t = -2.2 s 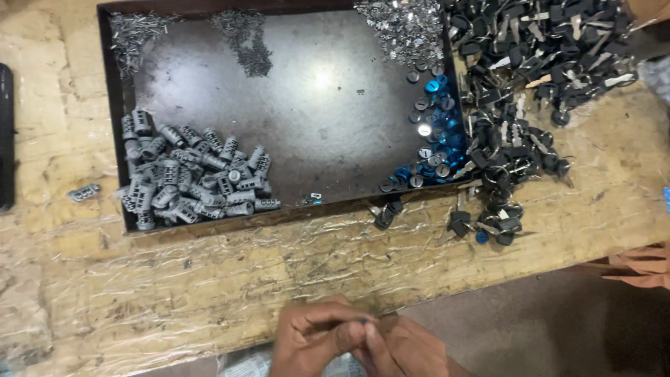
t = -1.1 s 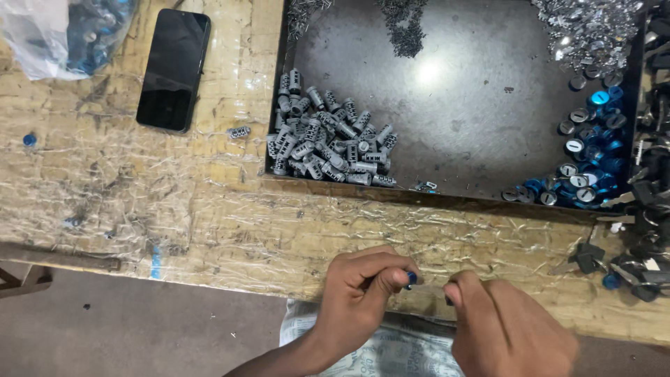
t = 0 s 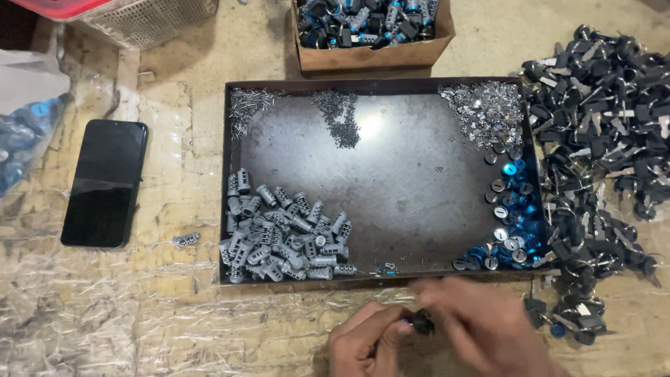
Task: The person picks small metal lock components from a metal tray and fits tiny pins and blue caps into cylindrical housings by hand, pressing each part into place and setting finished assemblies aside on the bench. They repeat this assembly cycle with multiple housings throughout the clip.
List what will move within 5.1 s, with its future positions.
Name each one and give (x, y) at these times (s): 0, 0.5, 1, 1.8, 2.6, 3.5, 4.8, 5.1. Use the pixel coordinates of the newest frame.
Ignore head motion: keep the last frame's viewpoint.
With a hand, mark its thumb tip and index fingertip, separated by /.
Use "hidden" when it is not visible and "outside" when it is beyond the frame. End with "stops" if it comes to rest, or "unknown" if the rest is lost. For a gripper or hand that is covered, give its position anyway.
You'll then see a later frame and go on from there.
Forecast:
grey lock cylinder with blue cap: (406, 319) (377, 318) (379, 316) (365, 319) stops
pair of black-headed keys on a ring: (423, 323) (410, 317) (406, 317) hidden (403, 316) stops
left hand: (398, 325)/(406, 314) (374, 330)/(369, 315) (387, 321)/(381, 313) (363, 334)/(365, 335) (358, 318)/(358, 324) (355, 312)/(355, 317) (395, 340)/(388, 340) (368, 310)/(368, 317)
right hand: (435, 307)/(427, 297) (443, 185)/(449, 179) (449, 175)/(454, 172) (403, 349)/(388, 313) (387, 155)/(382, 144) (413, 151)/(394, 144) (435, 313)/(433, 304) (336, 159)/(338, 150)

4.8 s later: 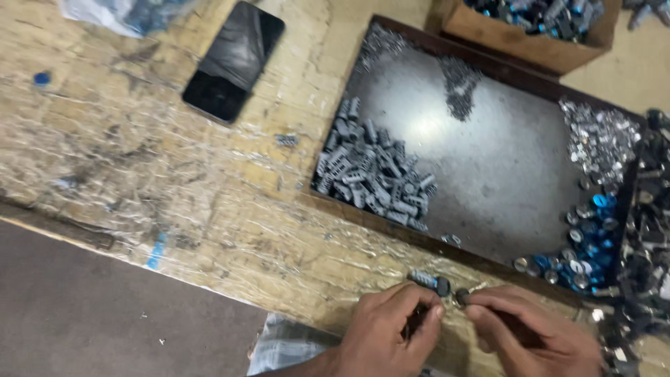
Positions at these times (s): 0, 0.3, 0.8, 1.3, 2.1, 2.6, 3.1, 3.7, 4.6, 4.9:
left hand: (437, 308)/(429, 307) (407, 279)/(404, 285) (421, 287)/(414, 290) (414, 282)/(412, 285) (424, 301)/(430, 306) (444, 331)/(454, 331) (448, 327)/(454, 332) (401, 288)/(403, 295) (435, 312)/(436, 322) (443, 327)/(441, 335)
right hand: (475, 304)/(475, 296) (438, 130)/(440, 123) (393, 66)/(398, 63) (429, 96)/(427, 86) (462, 321)/(473, 325) (451, 348)/(464, 360) (459, 348)/(466, 330) (416, 157)/(424, 150) (452, 343)/(462, 316) (447, 353)/(457, 326)

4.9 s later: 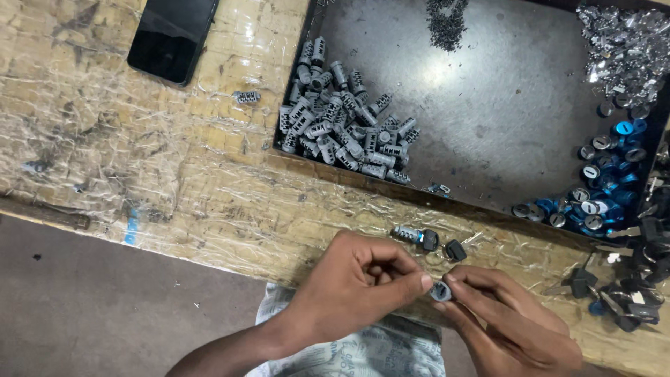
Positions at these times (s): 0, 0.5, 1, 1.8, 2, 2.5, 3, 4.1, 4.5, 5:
grey lock cylinder with blue cap: (406, 234) (406, 234) (406, 234) (406, 234) (406, 234) (406, 234) (406, 234) (411, 276) (424, 257) hidden
pair of black-headed keys on a ring: (442, 246) (442, 246) (442, 246) (442, 246) (442, 246) (442, 246) (442, 246) (424, 284) (429, 286) hidden
grey slotted cylinder housing: (440, 291) (424, 288) (376, 267) (377, 257) (396, 269) (399, 282) (403, 295) (393, 299) (411, 288) hidden
blue lock cap: hidden hidden hidden (552, 148) (534, 189) (418, 343) (405, 292) (396, 297) (414, 286) hidden
left hand: (431, 282)/(431, 290) (419, 285)/(415, 278) (371, 260)/(374, 257) (374, 250)/(375, 245) (395, 267)/(391, 259) (417, 340)/(410, 325) (415, 300)/(417, 285) (398, 301)/(398, 293) (398, 275)/(405, 280) (384, 243)/(383, 246)
right hand: (444, 307)/(453, 280) (426, 300)/(436, 283) (543, 216)/(560, 203) (566, 160)/(574, 136) (536, 197)/(541, 192) (416, 349)/(416, 326) (419, 302)/(424, 294) (407, 288)/(423, 289) (416, 291)/(414, 264) outside

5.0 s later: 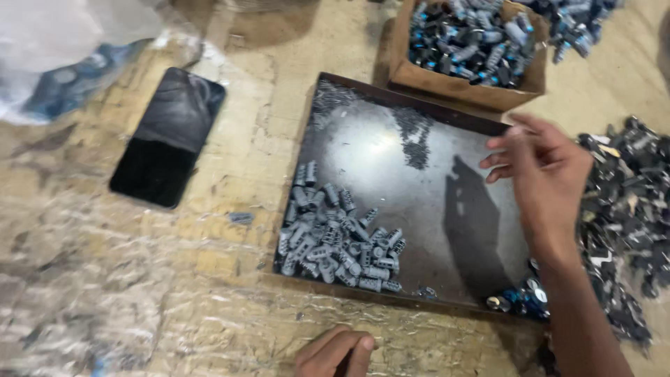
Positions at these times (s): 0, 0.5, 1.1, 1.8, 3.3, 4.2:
left hand: (367, 336)/(366, 338) (367, 343)/(365, 351) (398, 354)/(406, 361) (383, 338)/(382, 339) (400, 364)/(399, 363) (373, 321)/(371, 327)
right hand: (517, 132)/(509, 120) (520, 207)/(523, 194) outside/(430, 374) (441, 191)/(442, 183) (432, 332)/(433, 324) (355, 113)/(354, 106)

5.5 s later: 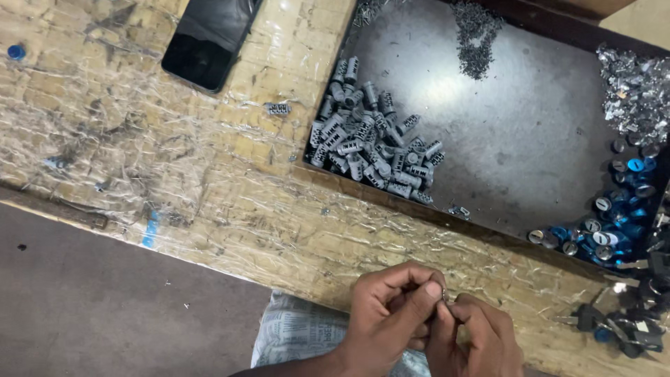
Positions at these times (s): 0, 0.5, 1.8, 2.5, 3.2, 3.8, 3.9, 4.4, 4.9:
grey slotted cylinder housing: hidden hidden (460, 170) (453, 288) (451, 296) (449, 299) (448, 302) (449, 306) (438, 309)
left hand: (430, 288)/(441, 293) (433, 303)/(441, 306) (404, 247)/(407, 261) (438, 278)/(440, 287) (443, 290)/(433, 290) (436, 294)/(425, 297) (439, 297)/(427, 300) (437, 300)/(425, 303) (455, 318)/(444, 300)
right hand: (441, 308)/(454, 318) (455, 324)/(451, 304) (462, 182)/(466, 162) (451, 302)/(462, 277) (447, 309)/(459, 283) (442, 312)/(461, 290) (441, 317)/(459, 296) (443, 319)/(462, 302) (424, 317)/(441, 303)

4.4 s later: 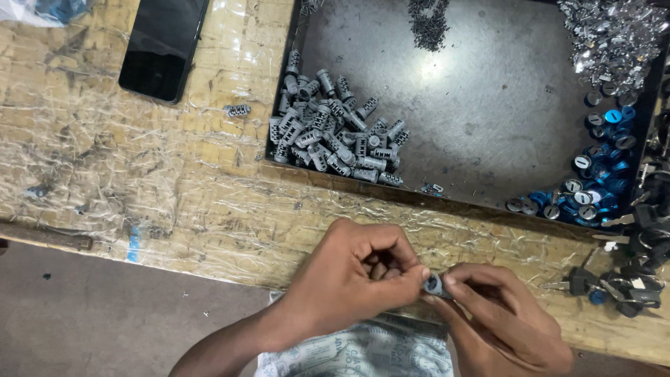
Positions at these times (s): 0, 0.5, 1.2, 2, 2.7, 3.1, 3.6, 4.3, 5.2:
grey slotted cylinder housing: (433, 284) (423, 288) (414, 264) (416, 258) (403, 250) (403, 311) (411, 310) (403, 276) (416, 255)
blue lock cap: hidden hidden hidden hidden (471, 187) (409, 310) (424, 311) (407, 273) hidden
blue lock cap: hidden hidden hidden (501, 165) (515, 178) (524, 186) stops
pair of black-headed keys on a ring: (581, 281) (581, 281) (581, 281) (581, 281) (581, 281) (581, 281) (581, 281) (448, 293) (444, 260)
left hand: (419, 279)/(408, 283) (436, 295)/(423, 278) (413, 265)/(408, 259) (415, 258)/(413, 256) (404, 248)/(405, 242) (398, 307)/(390, 294) (420, 319)/(419, 304) (406, 279)/(412, 273) (426, 273)/(434, 251)
right hand: (433, 298)/(448, 278) (415, 298)/(428, 282) (519, 167)/(527, 160) (509, 174)/(526, 170) (479, 199)/(484, 190) (421, 319)/(429, 308) (453, 340)/(463, 325) (458, 285)/(446, 271) (548, 174)/(554, 162)

